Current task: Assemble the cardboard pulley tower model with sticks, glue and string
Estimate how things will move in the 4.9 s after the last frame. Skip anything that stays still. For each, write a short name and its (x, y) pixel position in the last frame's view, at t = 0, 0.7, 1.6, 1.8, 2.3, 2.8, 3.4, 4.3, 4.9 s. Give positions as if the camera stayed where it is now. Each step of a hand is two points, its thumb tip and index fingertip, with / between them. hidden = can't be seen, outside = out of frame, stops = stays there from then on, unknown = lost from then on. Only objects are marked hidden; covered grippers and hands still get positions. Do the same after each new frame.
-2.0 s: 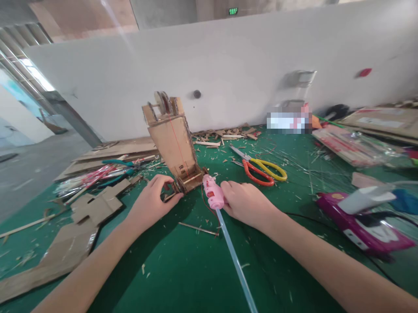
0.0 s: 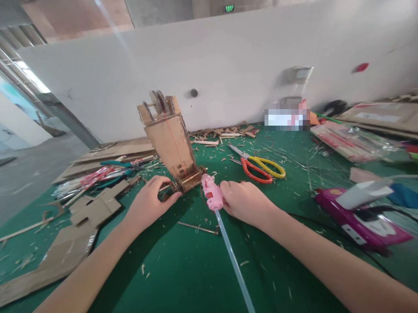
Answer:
pink hot glue gun: (212, 192) (212, 190) (232, 168) (226, 175) (217, 175) stops
left hand: (179, 193)/(172, 184) (178, 194)/(170, 184) (160, 186)/(159, 168) (172, 188)/(172, 167) (192, 183)/(194, 169) (191, 181)/(192, 173) (190, 181)/(191, 175) (191, 182)/(192, 174) (187, 184)/(190, 180)
right hand: (223, 197)/(226, 196) (222, 197)/(226, 194) (223, 176)/(226, 187) (218, 181)/(222, 194) (210, 184)/(218, 197) (209, 184)/(218, 198) (210, 186)/(221, 200) stops

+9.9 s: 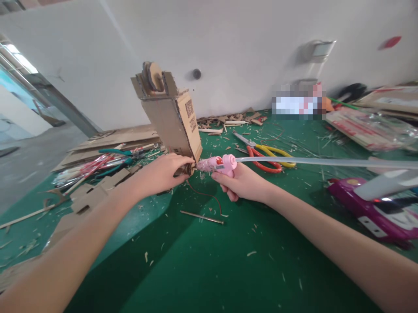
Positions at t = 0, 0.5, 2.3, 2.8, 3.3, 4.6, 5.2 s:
cardboard pulley tower model: (170, 121) (169, 121) (171, 122) (173, 126) (174, 126) (193, 129) (193, 128)
pink hot glue gun: (220, 164) (220, 164) (252, 132) (278, 118) (278, 124) stops
red and yellow scissors: (265, 152) (265, 152) (265, 152) (265, 152) (265, 152) (258, 150) (264, 120)
left hand: (187, 175)/(196, 166) (187, 175)/(194, 167) (189, 174)/(193, 159) (204, 175)/(191, 162) (193, 177)/(194, 161) (181, 177)/(189, 169) (181, 180)/(189, 170)
right hand: (212, 176)/(225, 190) (213, 175)/(225, 190) (244, 147)/(242, 152) (276, 125)/(274, 126) (276, 134)/(279, 134) (265, 158)/(269, 161) (256, 144)/(260, 144)

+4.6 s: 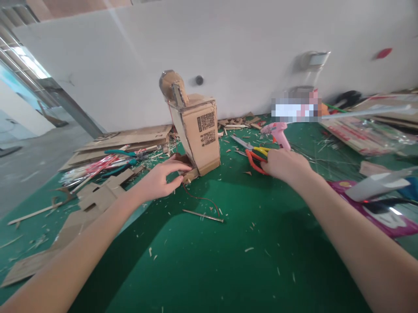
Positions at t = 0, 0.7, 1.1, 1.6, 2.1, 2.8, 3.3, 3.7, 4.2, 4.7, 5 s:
cardboard pulley tower model: (195, 132) (195, 132) (195, 132) (195, 132) (195, 131) (195, 130) (196, 130) (195, 130) (182, 133) stops
red and yellow scissors: (257, 153) (263, 125) (254, 139) (235, 181) (232, 176) (229, 171) (228, 167) (231, 165) (255, 172) (253, 174) (260, 173)
left hand: (183, 178)/(191, 171) (183, 181)/(191, 171) (183, 183)/(191, 170) (168, 156)/(169, 151) (181, 158)/(183, 155) (182, 165)/(187, 164) (184, 167)/(188, 169) (183, 168)/(185, 169) (180, 168)/(179, 174) (172, 135)/(181, 127) (182, 136)/(184, 126)
right hand: (263, 161)/(267, 163) (255, 148)/(258, 147) (241, 168)/(248, 161) (241, 206)/(239, 177) (236, 196)/(235, 171) (232, 180)/(232, 164) (232, 174)/(230, 158) (235, 176)/(235, 157) (259, 180)/(263, 167) (251, 186)/(268, 182) (259, 186)/(269, 178)

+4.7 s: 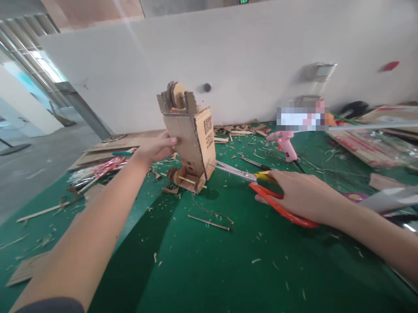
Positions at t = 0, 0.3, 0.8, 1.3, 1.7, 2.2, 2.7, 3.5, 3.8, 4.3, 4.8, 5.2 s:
red and yellow scissors: (259, 182) (266, 181) (260, 179) (255, 175) (255, 175) (254, 176) (254, 176) (254, 174) (252, 173) (253, 173) (257, 167) (254, 164)
left hand: (181, 141)/(189, 133) (190, 141)/(192, 132) (196, 143)/(182, 143) (196, 144)/(182, 144) (196, 144)/(182, 145) (197, 143)/(182, 146) (197, 144)/(182, 146) (196, 144)/(182, 146) (196, 144)/(181, 146) (196, 144)/(181, 145) (194, 145)/(184, 138) (194, 189)/(181, 204)
right hand: (258, 195)/(274, 191) (266, 195)/(276, 187) (261, 188)/(280, 194) (258, 185)/(275, 188) (256, 185)/(274, 188) (255, 186)/(272, 189) (255, 187)/(273, 190) (253, 188)/(272, 188) (252, 184)/(272, 185) (258, 180)/(275, 184) (255, 175)/(269, 184) (247, 175)/(261, 186)

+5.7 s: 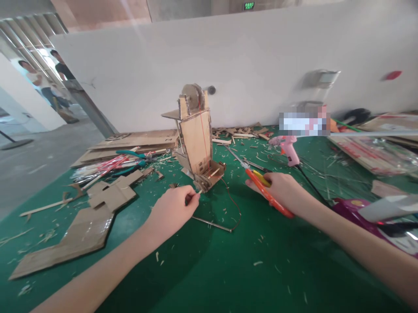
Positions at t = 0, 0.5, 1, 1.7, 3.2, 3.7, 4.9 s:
red and yellow scissors: (253, 172) (258, 178) (260, 186) (257, 183) (262, 179) (261, 183) (256, 183)
left hand: (197, 195)/(192, 206) (196, 196)/(189, 206) (196, 195)/(188, 206) (195, 196)/(188, 205) (196, 197)/(189, 205) (196, 196)/(189, 204) (193, 193)/(185, 200)
right hand: (247, 183)/(263, 192) (254, 192)/(272, 196) (257, 203)/(278, 202) (254, 197)/(276, 199) (256, 195)/(279, 197) (255, 196)/(278, 198) (258, 191)/(275, 199)

